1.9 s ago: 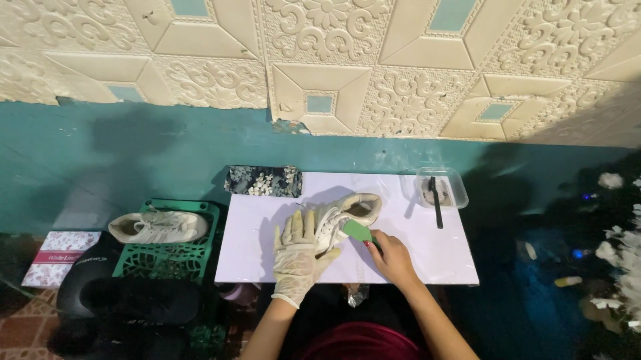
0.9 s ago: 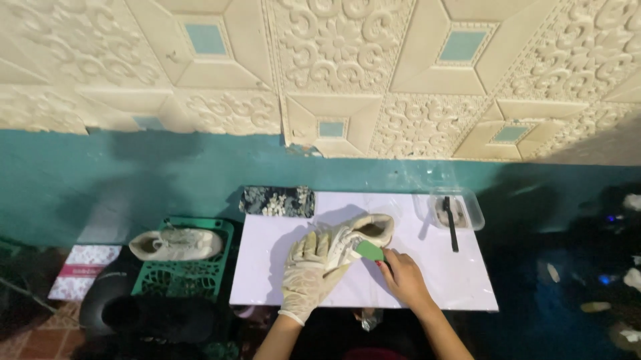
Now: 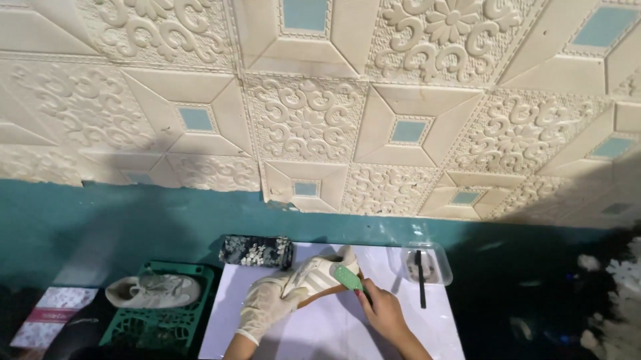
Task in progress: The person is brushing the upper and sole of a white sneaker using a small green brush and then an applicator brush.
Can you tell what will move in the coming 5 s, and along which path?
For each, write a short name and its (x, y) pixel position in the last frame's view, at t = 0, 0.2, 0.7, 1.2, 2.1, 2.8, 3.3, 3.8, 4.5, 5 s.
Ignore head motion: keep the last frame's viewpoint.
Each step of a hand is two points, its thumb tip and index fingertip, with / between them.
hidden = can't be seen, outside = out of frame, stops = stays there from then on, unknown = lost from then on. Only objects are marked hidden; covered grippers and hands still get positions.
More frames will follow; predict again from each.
small green scrub brush: (350, 280) (352, 276) (357, 276) (357, 275) (353, 275) (356, 273) (361, 273) (360, 278) (359, 277) (356, 273)
left hand: (306, 291)/(293, 281) (306, 290)/(292, 274) (315, 294)/(304, 272) (316, 308)/(298, 278) (321, 300)/(295, 290) (305, 303)/(292, 296) (305, 309)/(294, 299) (308, 310)/(295, 298) (307, 306)/(295, 295) (306, 304)/(293, 293)
right hand: (359, 294)/(360, 287) (362, 290)/(362, 283) (364, 291)/(368, 289) (361, 287)/(363, 288) (360, 290)/(361, 274) (362, 290)/(363, 285) (366, 288)/(367, 285) (362, 291)/(363, 292) (363, 290)/(365, 290) (360, 286)/(360, 284)

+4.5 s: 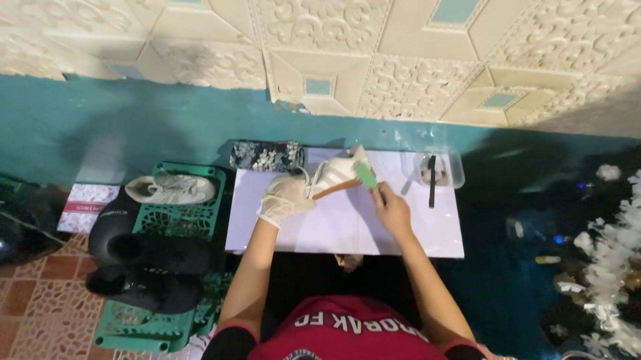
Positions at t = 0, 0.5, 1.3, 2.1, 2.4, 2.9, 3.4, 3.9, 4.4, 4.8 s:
white sneaker with brown sole: (327, 178) (324, 176) (326, 176) (328, 179) (328, 178) (329, 177) (336, 194) (334, 195) (338, 190) (340, 189)
small green scrub brush: (369, 179) (366, 175) (371, 172) (361, 181) (366, 172) (362, 172) (383, 185) (378, 187) (382, 185) (370, 191)
left hand: (316, 204)/(305, 195) (316, 203)/(303, 193) (317, 202)/(305, 190) (318, 204)/(305, 194) (317, 204)/(305, 194) (317, 203)/(306, 194) (329, 217)/(318, 199) (329, 225)/(314, 201) (341, 214)/(322, 184) (343, 214)/(322, 185)
right hand: (372, 192)/(374, 191) (369, 188)/(369, 186) (375, 185)/(376, 184) (368, 192)/(369, 190) (370, 185)/(369, 183) (367, 185)/(369, 182) (387, 198)/(390, 199) (383, 201)/(382, 201) (386, 199)/(389, 202) (374, 205)/(377, 202)

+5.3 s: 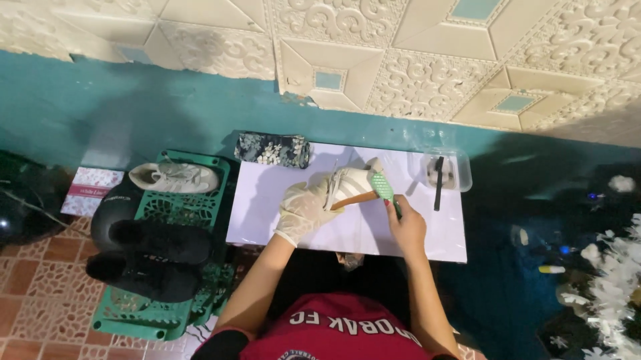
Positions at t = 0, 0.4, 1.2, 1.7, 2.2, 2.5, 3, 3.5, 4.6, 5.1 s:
white sneaker with brown sole: (342, 188) (342, 189) (343, 190) (340, 190) (343, 190) (340, 191) (339, 190) (341, 190) (352, 197) (346, 200)
small green scrub brush: (385, 189) (380, 188) (372, 195) (384, 188) (370, 197) (373, 193) (378, 188) (381, 188) (389, 196) (385, 198)
left hand: (347, 213)/(327, 187) (344, 212)/(326, 189) (346, 212)/(327, 188) (343, 212)/(326, 183) (343, 211)/(327, 181) (342, 213)/(327, 184) (341, 212)/(325, 180) (344, 213)/(328, 183) (351, 221)/(339, 190) (345, 220)/(340, 217)
right hand: (389, 204)/(389, 201) (384, 202)/(384, 200) (374, 208)/(375, 205) (388, 201)/(386, 200) (371, 210)/(372, 207) (375, 205)/(375, 202) (380, 202)/(380, 202) (385, 200)/(383, 201) (395, 211)/(392, 212) (388, 212)/(389, 212)

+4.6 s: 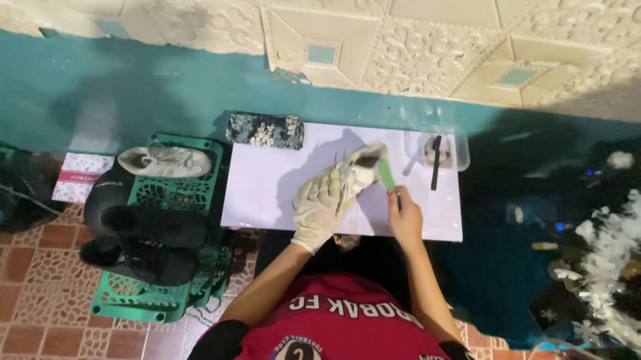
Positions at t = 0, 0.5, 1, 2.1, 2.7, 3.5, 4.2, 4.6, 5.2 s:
white sneaker with brown sole: (349, 179) (342, 181) (354, 194) (301, 191) (317, 181) (319, 174) (307, 185) (311, 189) (317, 199)
small green scrub brush: (387, 177) (382, 179) (391, 170) (382, 175) (430, 180) (512, 204) (455, 152) (466, 155) (417, 203)
left hand: (348, 203)/(335, 172) (342, 202)/(336, 200) (323, 182)/(325, 189) (399, 203)/(395, 196) (320, 186)/(292, 164) (320, 189)/(305, 164) (321, 180)/(300, 158) (318, 177)/(293, 151) (340, 191)/(308, 161)
right hand: (392, 192)/(389, 193) (385, 193)/(386, 193) (393, 183)/(394, 183) (357, 187)/(350, 189) (412, 189)/(404, 196) (487, 210)/(483, 207) (459, 166)/(455, 159) (468, 181)/(469, 159) (416, 225)/(415, 223)

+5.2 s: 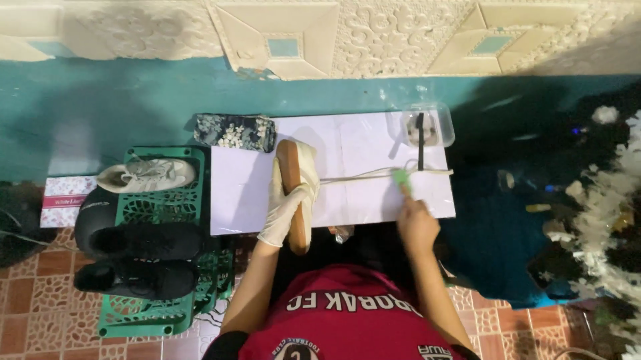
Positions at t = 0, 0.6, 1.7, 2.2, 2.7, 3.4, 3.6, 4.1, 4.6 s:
small green scrub brush: (403, 182) (394, 180) (448, 182) (352, 185) (490, 191) (406, 183) (463, 189) (383, 183) (353, 194)
right hand: (404, 204)/(404, 203) (396, 207)/(396, 198) (448, 204)/(448, 184) (357, 213)/(356, 204) (486, 208)/(491, 191) (411, 210)/(406, 191) (461, 212)/(461, 191) (389, 210)/(384, 193) (364, 218)/(356, 206)

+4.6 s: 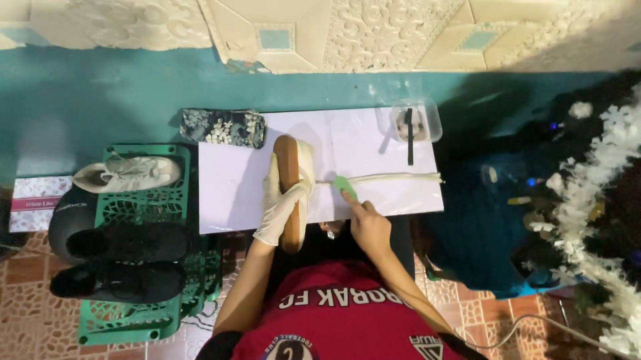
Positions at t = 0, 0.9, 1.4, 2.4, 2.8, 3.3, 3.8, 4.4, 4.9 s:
small green scrub brush: (345, 189) (378, 175) (367, 183) (357, 177) (341, 178) (449, 142) (422, 120) (436, 151) (368, 183)
right hand: (356, 213)/(348, 202) (385, 202)/(378, 182) (374, 209)/(369, 196) (365, 201)/(358, 181) (352, 204)/(343, 183) (445, 165)/(450, 145) (427, 133)/(422, 126) (435, 176)/(438, 155) (375, 210)/(372, 198)

